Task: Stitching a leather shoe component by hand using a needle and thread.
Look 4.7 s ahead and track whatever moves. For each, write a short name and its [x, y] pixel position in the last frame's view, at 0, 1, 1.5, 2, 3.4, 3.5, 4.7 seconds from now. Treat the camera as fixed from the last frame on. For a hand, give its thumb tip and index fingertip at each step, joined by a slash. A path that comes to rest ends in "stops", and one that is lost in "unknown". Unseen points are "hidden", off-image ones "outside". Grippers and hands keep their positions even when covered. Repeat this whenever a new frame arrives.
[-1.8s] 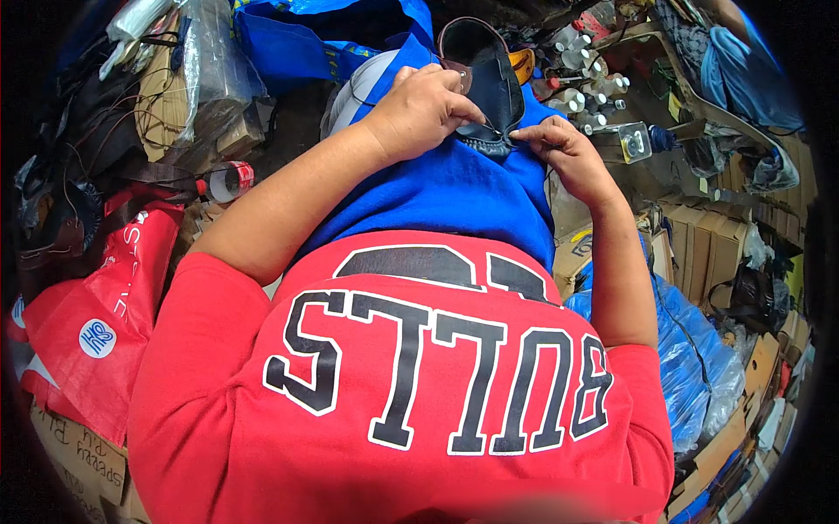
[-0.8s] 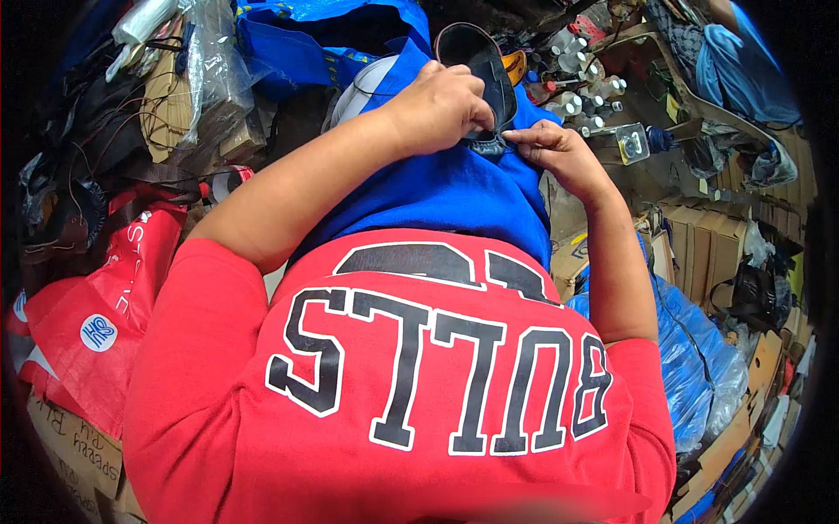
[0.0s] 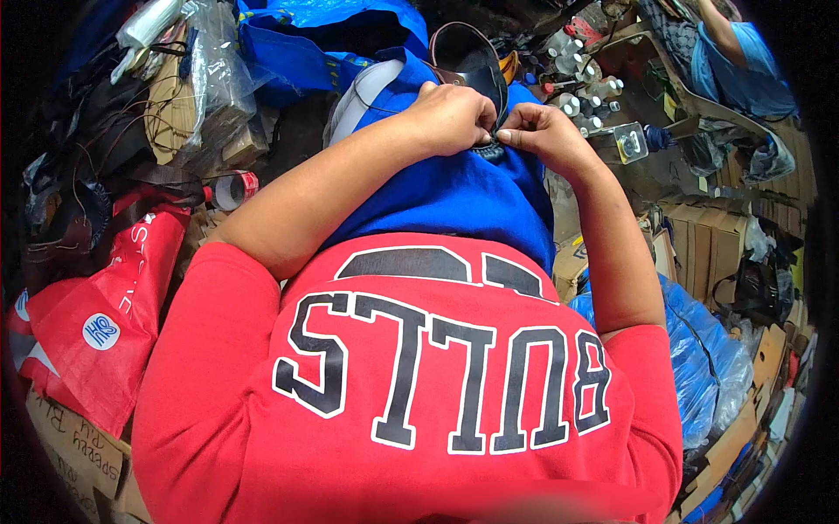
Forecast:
steel sewing needle: [496, 136] [483, 129] [476, 126] hidden hidden [79, 84] [494, 133]
steel sewing needle: hidden [521, 131] [499, 134] [532, 74] hidden hidden [499, 135]
long dark stitching thread: [367, 100] [547, 163] [484, 121] hidden [314, 71] [318, 71] hidden
left hand: [483, 140]/[480, 129] [472, 134]/[474, 129] [448, 135]/[452, 131] [504, 102]/[503, 113] [76, 80]/[73, 78] [75, 87]/[70, 90] [479, 134]/[495, 131]
right hand: [499, 137]/[505, 137] [550, 117]/[553, 110] [522, 144]/[515, 140] [553, 65]/[535, 64] [657, 246]/[658, 243] [663, 267]/[665, 265] [513, 148]/[509, 136]

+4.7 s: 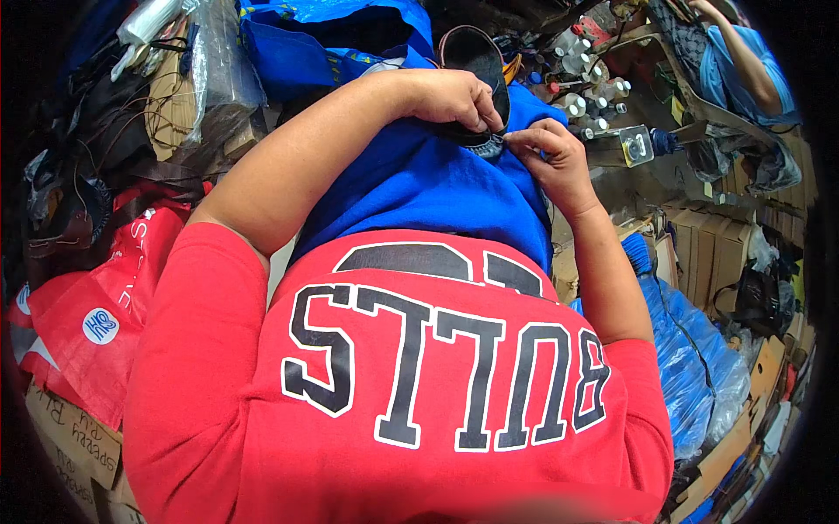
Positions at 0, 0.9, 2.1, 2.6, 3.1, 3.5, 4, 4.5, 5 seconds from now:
dark leather moccasin shoe upper: [477, 81] [467, 94] [463, 91] [472, 93] [462, 71] [460, 75] [483, 86] [484, 95] [477, 92]
steel sewing needle: [496, 134] [485, 115] hidden hidden hidden hidden hidden hidden [581, 168]
long dark stitching thread: hidden hidden [521, 126] [488, 110] [457, 97] [436, 95] [465, 109] [496, 126] [530, 148]
left hand: [481, 135]/[497, 132] [476, 126]/[488, 117] [374, 26]/[363, 62] [456, 53]/[435, 43] [425, 36]/[420, 30] [414, 49]/[405, 36] [510, 112]/[527, 95] [509, 116]/[514, 87] [504, 117]/[504, 93]
right hand: [515, 150]/[510, 137] [509, 139]/[503, 137] [581, 200]/[587, 212] [500, 117]/[500, 75] [497, 113]/[521, 92] [493, 130]/[512, 130] [503, 130]/[522, 119] [519, 137]/[532, 140] [579, 196]/[593, 216]

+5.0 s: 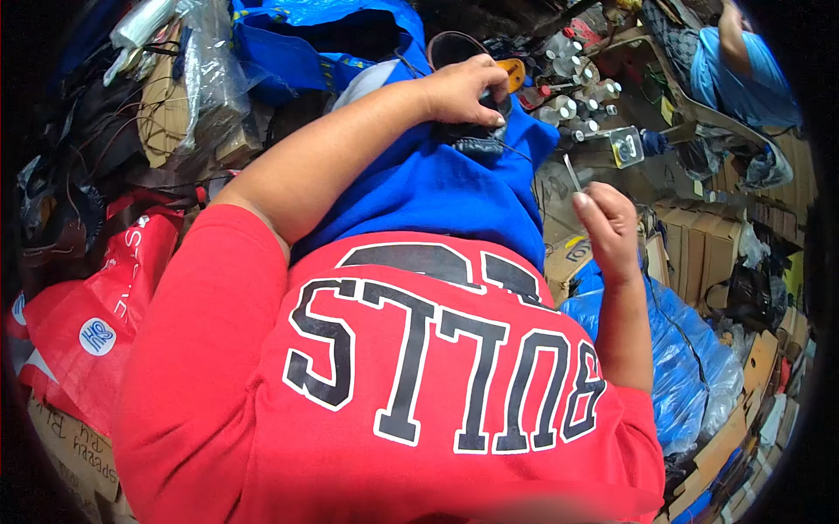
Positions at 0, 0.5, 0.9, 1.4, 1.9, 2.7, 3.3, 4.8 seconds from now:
steel sewing needle: [572, 173] [506, 141] [510, 148] [504, 141] stops
steel sewing needle: hidden hidden hidden hidden hidden [461, 125] [481, 134] [470, 136]
long dark stitching thread: [522, 155] [501, 135] [504, 141] [498, 137] [497, 135] [480, 132] [487, 140] [487, 126]
left hand: [496, 123]/[496, 100] [499, 127]/[503, 120] [492, 126]/[503, 125] [493, 127]/[505, 126] [483, 135]/[507, 128] [435, 123]/[447, 119] [458, 129]/[473, 125] [450, 136]/[449, 132]
right hand: [570, 200]/[584, 220] [531, 167]/[519, 145] [533, 166]/[521, 149] [531, 158]/[515, 140] [518, 156]/[507, 141] [513, 167]/[502, 143] [519, 155]/[502, 139] [508, 149]/[513, 148]

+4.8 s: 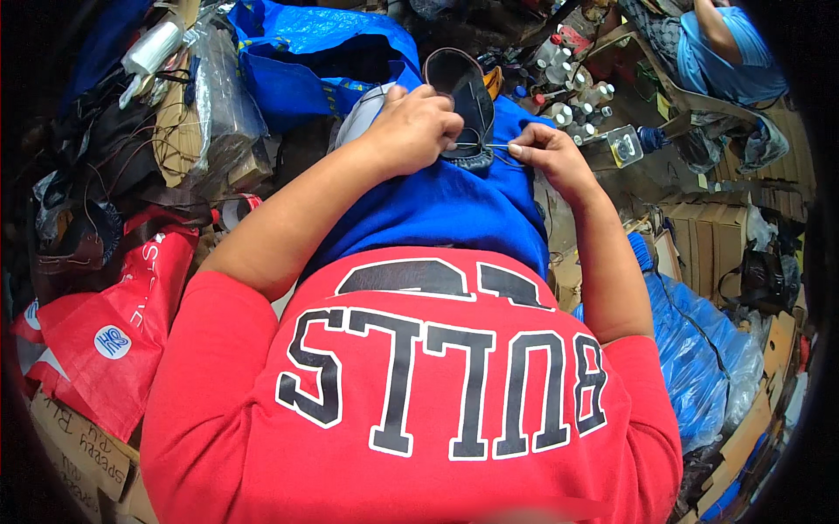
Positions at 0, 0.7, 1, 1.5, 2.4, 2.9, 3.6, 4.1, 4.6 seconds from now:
steel sewing needle: [496, 145] [455, 122] [431, 110] [380, 88] hidden hidden [483, 142] hidden hidden
steel sewing needle: [467, 144] [518, 148] [550, 134] [601, 113] [533, 131] [497, 143] [491, 148] [486, 145] [481, 142]
long dark stitching thread: [482, 134] [529, 159] [525, 158] [517, 157] [515, 149] [540, 198] hidden hidden [472, 131]
left hand: [448, 146]/[447, 142] [466, 144]/[469, 143] [460, 148]/[463, 145] [364, 89]/[359, 90] [294, 71]/[301, 40] [485, 142]/[482, 132] [470, 145]/[492, 143] [465, 143]/[480, 136] [449, 147]/[447, 136]
right hand: [505, 154]/[510, 153] [554, 129]/[556, 121] [514, 153]/[509, 150] [607, 123]/[597, 117] [612, 214]/[609, 204] [514, 147]/[508, 138] [510, 160]/[498, 146] [499, 149]/[489, 146] [497, 152]/[490, 143]

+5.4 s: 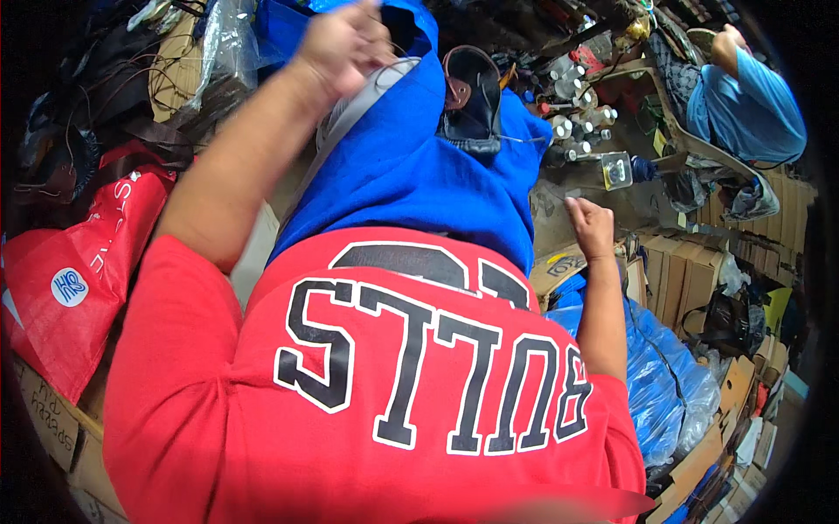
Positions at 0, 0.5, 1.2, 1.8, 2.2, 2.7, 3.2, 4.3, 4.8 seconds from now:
dark leather moccasin shoe upper: [471, 100] [471, 100] [483, 97] [483, 99] [475, 98] [477, 105] [478, 106] [486, 112] [481, 96]
steel sewing needle: hidden hidden hidden hidden [539, 163] [507, 141] [507, 142] [501, 141] [497, 138]
long dark stitching thread: [522, 140] [517, 135] [469, 118] [495, 137] [516, 152] [502, 134] [500, 135] [504, 116] [472, 130]
left hand: outside/[349, 28] [393, 7]/[380, 23] [448, 66]/[448, 49] [502, 136]/[504, 121] [500, 127]/[498, 111] [498, 127]/[508, 127] [497, 129]/[508, 129] [485, 113]/[504, 110] [428, 117]/[442, 113]
right hand: [569, 198]/[575, 215] [587, 134]/[600, 106] [492, 135]/[513, 142] [503, 157]/[519, 168] [541, 181]/[541, 185] [526, 159]/[519, 146] [523, 158]/[518, 145] [510, 156]/[506, 142] [516, 166]/[504, 141]

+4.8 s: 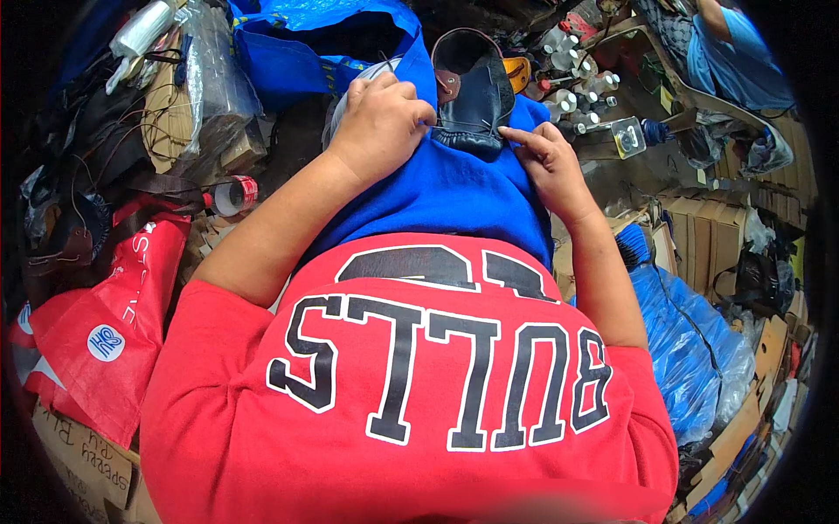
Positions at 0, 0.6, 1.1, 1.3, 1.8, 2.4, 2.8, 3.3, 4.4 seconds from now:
steel sewing needle: [443, 128] [481, 122] [484, 125] [487, 119] [477, 118] [471, 123] [514, 129] [523, 132] [526, 136]
long dark stitching thread: [469, 126] [380, 75] [380, 80] [411, 91] [486, 124] [486, 108] [514, 143] [531, 130] [526, 134]
left hand: [422, 121]/[436, 115] [459, 121]/[472, 116] [464, 125]/[473, 119] [472, 118]/[477, 116] [460, 122]/[470, 114] [456, 122]/[455, 121] [467, 123]/[468, 118] [478, 130]/[477, 123] [508, 149]/[472, 127]
right hand: [522, 154]/[505, 131] [520, 136]/[503, 127] [522, 144]/[502, 128] [522, 144]/[498, 125] [511, 142]/[501, 123] [511, 134]/[515, 135] [533, 161]/[535, 159] [549, 122]/[552, 126] [550, 142]/[550, 133]

